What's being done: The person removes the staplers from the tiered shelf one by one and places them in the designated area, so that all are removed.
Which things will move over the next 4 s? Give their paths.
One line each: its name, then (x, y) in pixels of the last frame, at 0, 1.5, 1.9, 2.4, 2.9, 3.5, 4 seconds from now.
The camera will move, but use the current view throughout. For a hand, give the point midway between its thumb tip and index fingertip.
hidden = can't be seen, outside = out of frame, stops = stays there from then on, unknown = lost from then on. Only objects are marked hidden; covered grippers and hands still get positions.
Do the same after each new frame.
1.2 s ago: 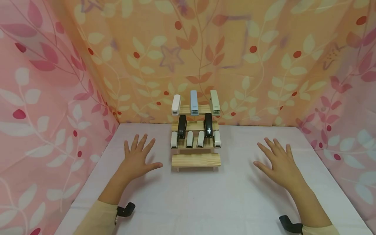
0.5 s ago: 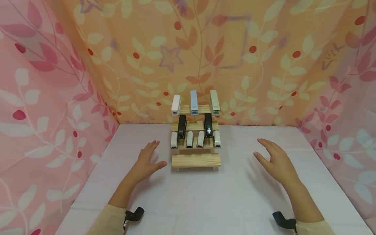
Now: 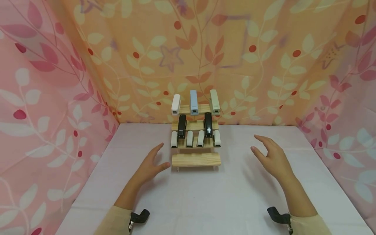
left hand: (166, 154) (174, 160) stops
right hand: (253, 142) (237, 128) (231, 122) (224, 111) (217, 105) (212, 107) (214, 110)

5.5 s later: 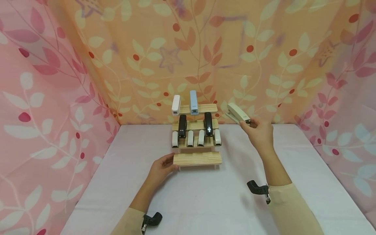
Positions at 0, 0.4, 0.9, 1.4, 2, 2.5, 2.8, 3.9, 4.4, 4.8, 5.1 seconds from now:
pale green stapler: (238, 114) (243, 122) (245, 129) (242, 133) (241, 138) (239, 139) (238, 140) (235, 141) stops
right hand: (243, 119) (247, 129) (249, 135) (246, 140) (245, 144) (243, 146) (241, 149) (239, 152) (243, 144) (242, 137) (238, 131)

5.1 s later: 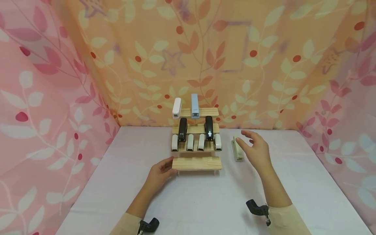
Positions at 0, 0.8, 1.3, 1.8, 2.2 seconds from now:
right hand: (239, 135) (213, 116) (202, 109) (195, 107) (191, 109)

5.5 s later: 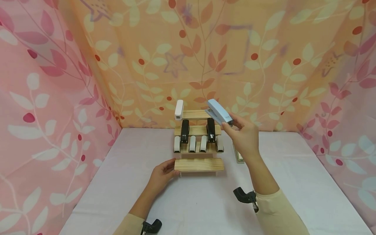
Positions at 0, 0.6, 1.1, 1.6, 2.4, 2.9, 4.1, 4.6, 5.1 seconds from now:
light blue stapler: (220, 113) (239, 123) (252, 129) (255, 131) (257, 138) (256, 143) (252, 149) stops
right hand: (225, 118) (246, 129) (259, 137) (261, 138) (263, 142) (261, 147) (256, 153) (254, 157) (253, 158)

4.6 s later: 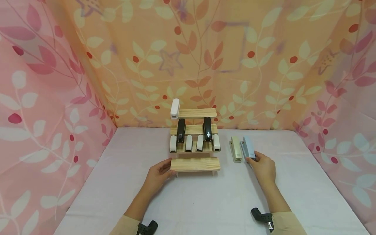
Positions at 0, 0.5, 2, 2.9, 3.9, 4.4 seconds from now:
right hand: (251, 156) (250, 157) (239, 142) (198, 116) (174, 109) (169, 111)

